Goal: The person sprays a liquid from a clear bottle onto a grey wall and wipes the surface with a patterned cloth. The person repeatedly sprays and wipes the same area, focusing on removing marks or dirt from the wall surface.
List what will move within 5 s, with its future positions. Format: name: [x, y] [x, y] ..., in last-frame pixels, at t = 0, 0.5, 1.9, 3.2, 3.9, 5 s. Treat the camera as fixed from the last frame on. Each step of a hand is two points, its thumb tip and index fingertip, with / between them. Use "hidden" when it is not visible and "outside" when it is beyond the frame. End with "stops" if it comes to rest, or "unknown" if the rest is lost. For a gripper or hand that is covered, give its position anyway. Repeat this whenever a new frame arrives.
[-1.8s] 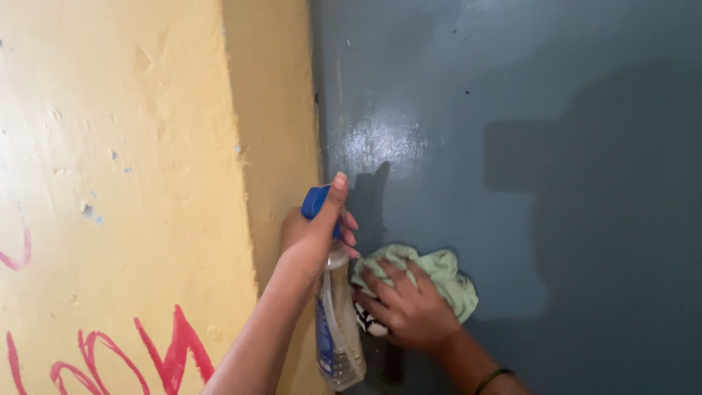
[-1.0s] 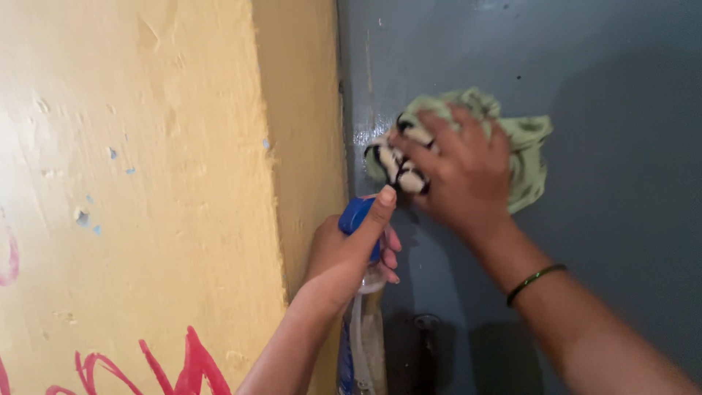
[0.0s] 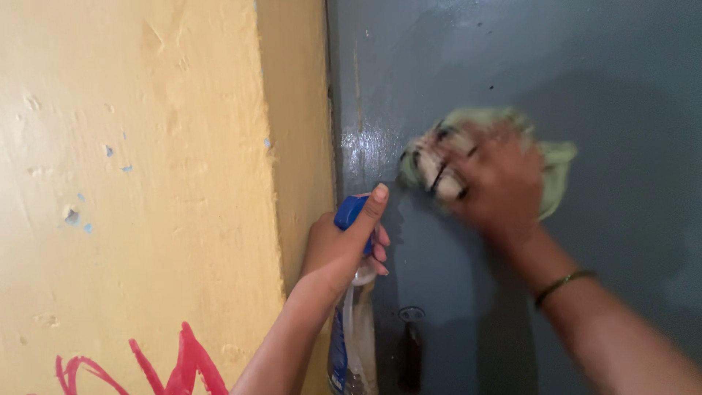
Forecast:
clear spray bottle with blue top: [354, 302] [366, 283] [358, 309] [368, 352] [397, 353] [391, 349]
green patterned cloth: [483, 162] [469, 60] [417, 298] [490, 369] [532, 231] [489, 357]
left hand: [383, 191]/[387, 216] [389, 196]/[392, 236] [379, 200]/[388, 220] [395, 258]/[397, 280] [415, 272]/[418, 305] [406, 276]/[409, 310]
right hand: [445, 192]/[440, 148] [416, 88]/[418, 44] [380, 360]/[361, 332] [451, 393]/[437, 359] [484, 248]/[489, 201] [450, 372]/[437, 347]

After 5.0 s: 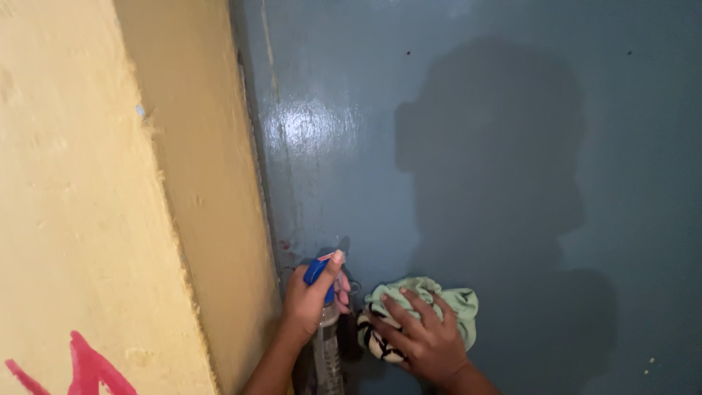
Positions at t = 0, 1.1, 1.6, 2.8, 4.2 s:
clear spray bottle with blue top: [327, 325] [327, 324] [327, 325] [328, 330] [327, 362]
green patterned cloth: [419, 318] [450, 247] [423, 323] [432, 344] [421, 366]
left hand: [338, 252]/[344, 285] [335, 254]/[346, 281] [335, 255]/[346, 280] [335, 256]/[345, 284] [335, 282]/[342, 303]
right hand: [385, 337]/[372, 316] [415, 266]/[409, 227] [391, 343]/[378, 317] [403, 359]/[390, 342] [396, 381]/[374, 366]

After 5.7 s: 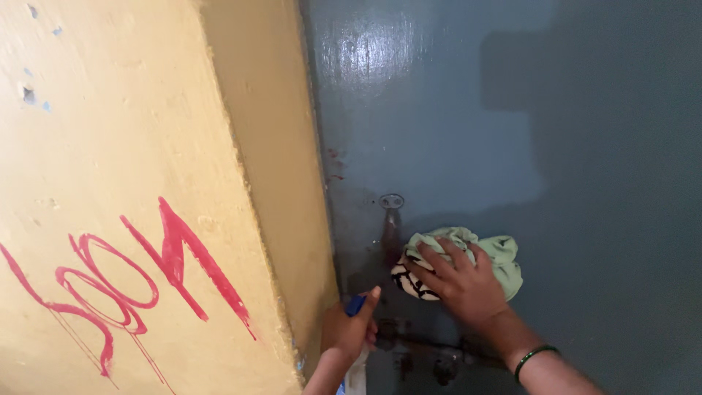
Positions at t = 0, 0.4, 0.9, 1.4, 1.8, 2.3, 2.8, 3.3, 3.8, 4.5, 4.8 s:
clear spray bottle with blue top: [355, 351] [355, 343] [354, 333] [350, 317] [349, 309] [350, 312] [372, 317] [373, 312] [375, 314] [391, 322] [410, 322]
green patterned cloth: [457, 263] [448, 293] [429, 299] [411, 280] [404, 284] [414, 309] [440, 319] [422, 281] [447, 273] [442, 319] [463, 315]
left hand: [378, 291]/[376, 298] [370, 276]/[369, 287] [363, 263]/[367, 271] [357, 240]/[360, 245] [353, 228]/[361, 239] [357, 236]/[363, 248] [380, 242]/[387, 257] [379, 238]/[385, 247] [382, 241]/[388, 252] [400, 251]/[404, 279] [425, 254]/[421, 274]
right hand: [432, 279]/[406, 260] [422, 319]/[401, 307] [401, 321]/[387, 306] [372, 307]/[362, 290] [363, 301]/[359, 284] [381, 338]/[371, 323] [416, 349]/[404, 330] [388, 307]/[381, 290] [427, 286]/[410, 273] [418, 342]/[404, 326] [449, 336]/[427, 319]

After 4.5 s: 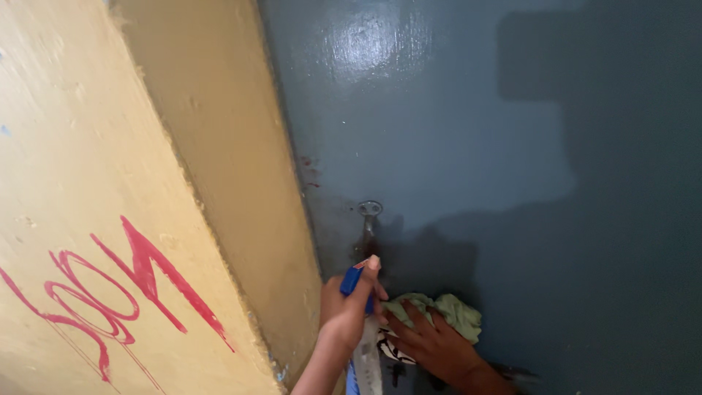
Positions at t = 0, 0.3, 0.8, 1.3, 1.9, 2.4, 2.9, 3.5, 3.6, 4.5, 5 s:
clear spray bottle with blue top: [366, 334] [388, 332] [393, 331] [409, 338] [443, 345] [459, 366] [454, 363] [448, 359] [450, 356] [459, 361] [492, 364]
green patterned cloth: [430, 325] [450, 321] [461, 265] [483, 275] [562, 253] [569, 270] [562, 289] [528, 330] [542, 296] [537, 340] [633, 264]
left hand: [375, 259]/[382, 287] [402, 261]/[402, 281] [410, 258]/[410, 275] [426, 258]/[423, 273] [471, 266]/[459, 280] [513, 309]/[469, 318] [498, 301]/[471, 328] [487, 293]/[463, 322] [486, 289]/[464, 319] [491, 293]/[472, 321] [528, 299]/[507, 328]
right hand: [405, 348]/[392, 332] [435, 343]/[413, 326] [445, 273]/[420, 256] [464, 279]/[446, 263] [538, 260]/[548, 237] [530, 279]/[533, 259] [531, 303]/[522, 283] [522, 339]/[488, 326] [531, 313]/[500, 295] [525, 356]/[495, 343] [596, 283]/[593, 254]

